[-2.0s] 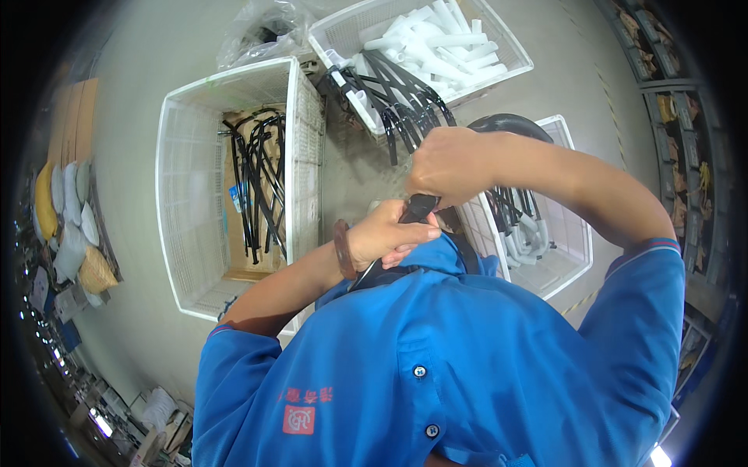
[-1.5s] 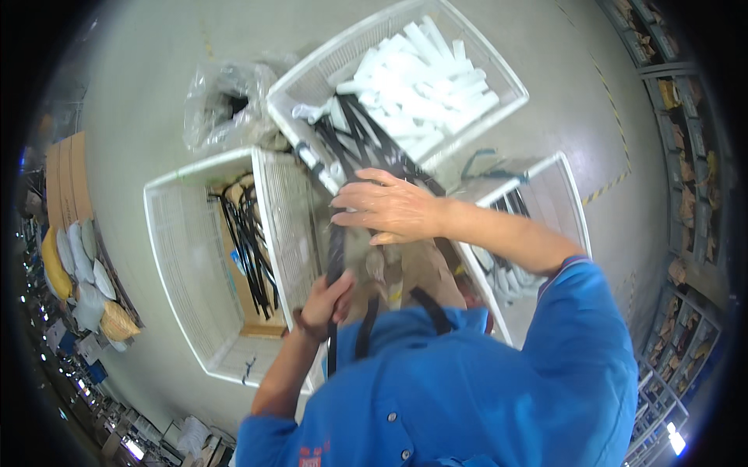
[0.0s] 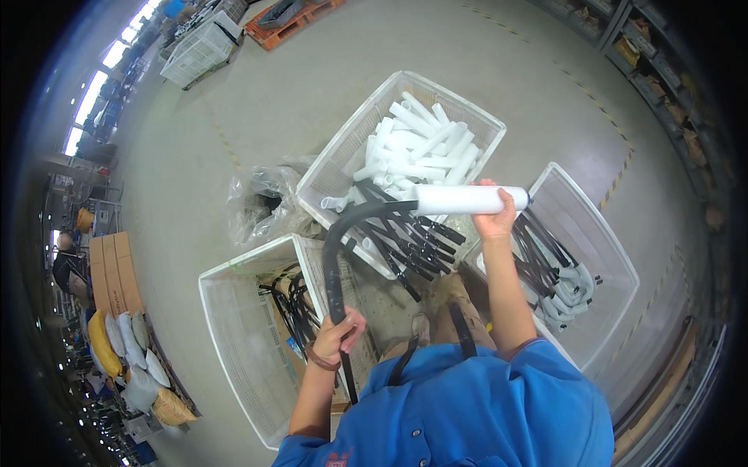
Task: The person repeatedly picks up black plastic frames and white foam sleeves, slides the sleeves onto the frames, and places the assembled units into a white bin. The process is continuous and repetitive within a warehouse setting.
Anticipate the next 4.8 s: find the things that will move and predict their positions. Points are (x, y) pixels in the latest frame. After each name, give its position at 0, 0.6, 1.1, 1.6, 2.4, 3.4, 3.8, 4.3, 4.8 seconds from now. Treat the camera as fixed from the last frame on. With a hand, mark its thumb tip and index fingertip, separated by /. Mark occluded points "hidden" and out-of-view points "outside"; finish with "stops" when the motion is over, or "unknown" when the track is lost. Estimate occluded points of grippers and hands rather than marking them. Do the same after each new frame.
curved black frame tube: (332, 278) (379, 360) (467, 411) (480, 378) (542, 294) hidden hidden hidden hidden
black foam grip: (337, 231) (383, 326) hidden hidden hidden hidden hidden hidden hidden
white foam sleeve: (470, 200) (441, 230) (499, 322) (527, 302) (562, 313) hidden hidden (559, 321) (559, 321)
curved black frame tube: hidden hidden hidden hidden hidden (433, 254) (580, 415) (487, 355) (459, 346)
left hand: (352, 314)/(357, 320) (394, 385)/(387, 393) (490, 419)/(479, 414) (479, 401)/(480, 389) (415, 354)/(412, 352) (386, 379)/(380, 373) (563, 418)/(593, 399) (479, 357)/(477, 349) (461, 343)/(458, 341)
right hand: (498, 190)/(488, 183) (499, 296)/(516, 262) (547, 349)/(540, 341) (478, 378)/(479, 376) (572, 312)/(576, 303) (456, 285)/(468, 275) (570, 424)/(592, 409) (515, 365)/(511, 365) (499, 337)/(492, 338)

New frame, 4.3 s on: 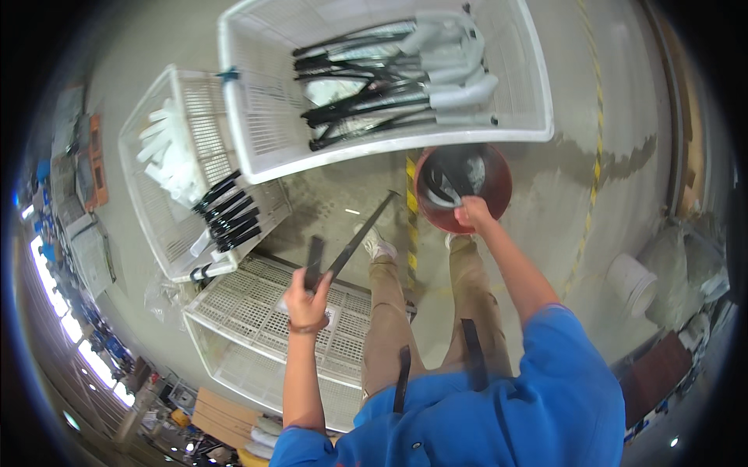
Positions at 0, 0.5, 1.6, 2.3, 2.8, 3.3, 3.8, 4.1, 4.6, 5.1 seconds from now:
curved black frame tube: (339, 264) (326, 269) (403, 254) (445, 411) (443, 436) (451, 459) (464, 425) outside outside (279, 435)
black foam grip: hidden hidden (520, 212) (616, 315) (602, 394) (616, 429) (583, 391) outside outside (218, 385)
left hand: (326, 279)/(313, 274) (276, 296)/(274, 294) (416, 273)/(388, 252) (465, 428)/(428, 401) (474, 440)/(436, 429) (471, 461)/(434, 459) (489, 435)/(449, 411) (423, 464)/(394, 430) outside (289, 450)/(293, 439)
right hand: (460, 196)/(458, 199) (442, 168)/(438, 174) (520, 230)/(523, 204) (595, 318)/(615, 320) (588, 420)/(569, 384) (573, 455)/(556, 432) (490, 414)/(499, 404) outside/(561, 460) outside (273, 419)/(259, 417)

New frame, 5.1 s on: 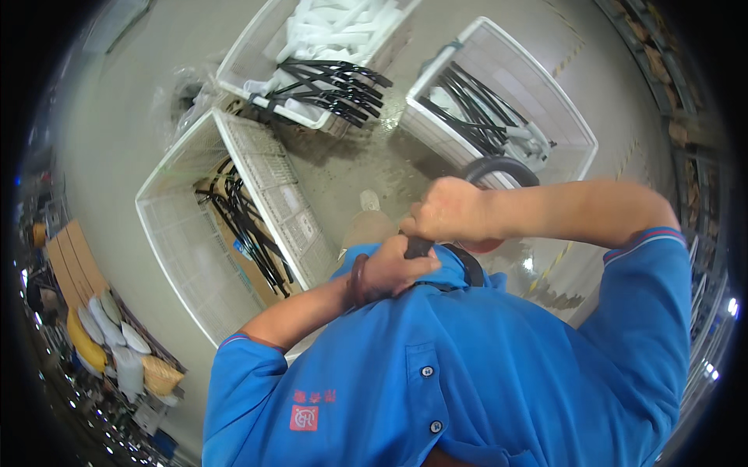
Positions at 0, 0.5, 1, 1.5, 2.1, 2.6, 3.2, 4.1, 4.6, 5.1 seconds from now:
curved black frame tube: (418, 245) (245, 181) (267, 188) (253, 107) (285, 119) (288, 132) (388, 141) (529, 99) hidden hidden
black foam grip: (479, 169) (234, 131) (259, 168) (250, 89) (293, 76) (295, 101) hidden hidden hidden hidden
white foam sleeve: hidden hidden hidden (397, 68) (394, 74) (357, 61) (430, 88) (538, 142) stops
left hand: (439, 257)/(433, 254) (264, 184)/(264, 193) (288, 186)/(288, 194) (273, 109)/(272, 116) (306, 130)/(303, 143) (316, 153)/(308, 162) (422, 155)/(413, 144) (371, 157)/(365, 155) (368, 196)/(366, 198) (338, 310)/(338, 310)
right hand: (439, 225)/(424, 218) (384, 61)/(377, 52) (349, 28)/(343, 24) (356, 31)/(347, 21) (342, 42)/(330, 23) (374, 45)/(357, 22) (432, 81)/(432, 73) (566, 143)/(569, 135) (441, 131)/(437, 127) (347, 70)/(353, 65)

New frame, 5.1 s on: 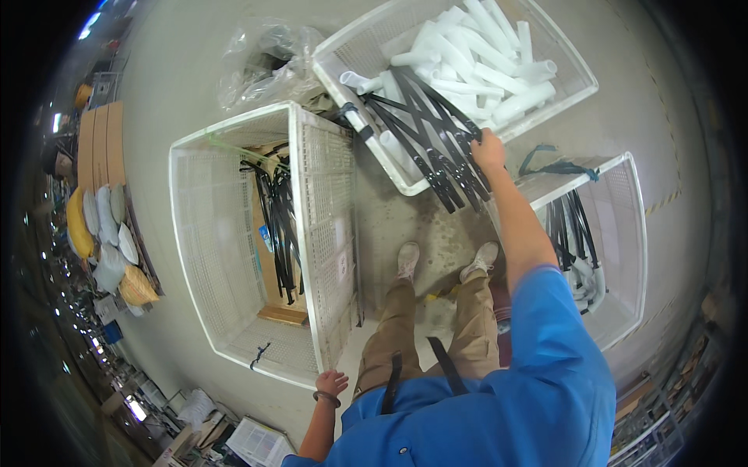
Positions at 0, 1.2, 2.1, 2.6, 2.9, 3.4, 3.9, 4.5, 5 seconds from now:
curved black frame tube: (453, 112) (478, 324) (468, 316) (533, 379) (543, 445) (532, 464) (529, 464) outside (519, 464)
black foam grip: hidden hidden (499, 330) (533, 407) (542, 447) (540, 458) (539, 464) outside outside
left hand: (336, 369)/(336, 368) (468, 333)/(466, 323) (461, 315)/(462, 311) (527, 388)/(526, 375) (534, 452)/(540, 440) outside/(533, 458) outside/(525, 458) outside outside/(530, 458)
right hand: (472, 138)/(480, 134) (503, 358)/(509, 355) (497, 335)/(503, 333) (521, 416)/(531, 412) (537, 447)/(546, 448) (533, 458)/(544, 461) (529, 463)/(544, 462) outside (514, 463)/(530, 460)

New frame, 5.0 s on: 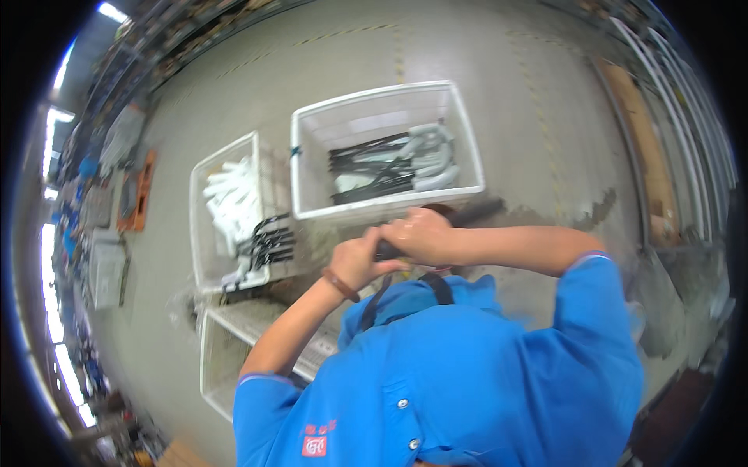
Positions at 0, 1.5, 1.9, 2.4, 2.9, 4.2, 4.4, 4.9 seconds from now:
curved black frame tube: (386, 250) (322, 276) (273, 287) (210, 318) (225, 318) (186, 333) (206, 324) (227, 284)
black foam grip: (450, 222) (320, 187) (270, 211) (203, 284) (241, 322) (179, 302) (200, 296) (226, 276)
white foam sleeve: hidden hidden hidden hidden (259, 230) (240, 214) (243, 220) (225, 229)
left hand: (404, 268)/(379, 237) (347, 285)/(348, 281) (285, 286)/(287, 286) (228, 318)/(235, 320) (243, 341)/(253, 329) (200, 347)/(215, 341) (218, 337)/(238, 333) (233, 292)/(253, 289)
right hand: (401, 255)/(392, 235) (326, 255)/(321, 251) (289, 267)/(284, 260) (211, 297)/(202, 300) (256, 235)/(253, 231) (253, 197)/(231, 194) (248, 207)/(226, 206) (211, 235)/(203, 237)

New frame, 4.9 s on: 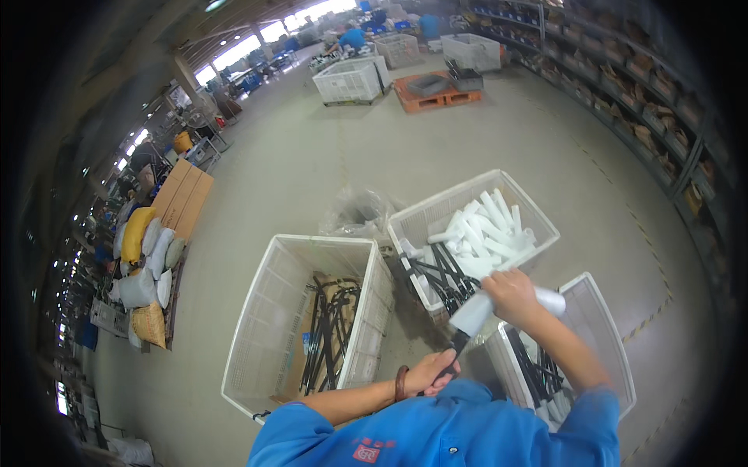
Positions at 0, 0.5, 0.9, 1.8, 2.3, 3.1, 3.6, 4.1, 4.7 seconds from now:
curved black frame tube: (457, 346) (440, 357) (422, 376) (536, 424) (540, 392) stops
black foam grip: (462, 336) (442, 347) (495, 372) (548, 394) hidden hidden hidden hidden hidden
white foam sleeve: (497, 298) (481, 288) (476, 324) (522, 372) (503, 359) stops
curved black frame tube: hidden hidden hidden (465, 283) (465, 283) (482, 280) (516, 313) (506, 447) (433, 395)
left hand: (449, 352)/(456, 370) (450, 375)/(448, 373) (442, 377)/(442, 373) (435, 378)/(433, 378) (423, 396)/(421, 397) (371, 418)/(373, 421) (378, 360)/(377, 360) (495, 441)/(517, 441) (449, 386)/(446, 381)
right hand: (496, 298)/(494, 291) (517, 299)/(512, 279) (501, 304)/(495, 293) (551, 420)/(556, 421) (521, 377)/(519, 373) (491, 291)/(493, 300) (525, 340)/(542, 346) (513, 454)/(522, 451) (479, 434)/(487, 435)

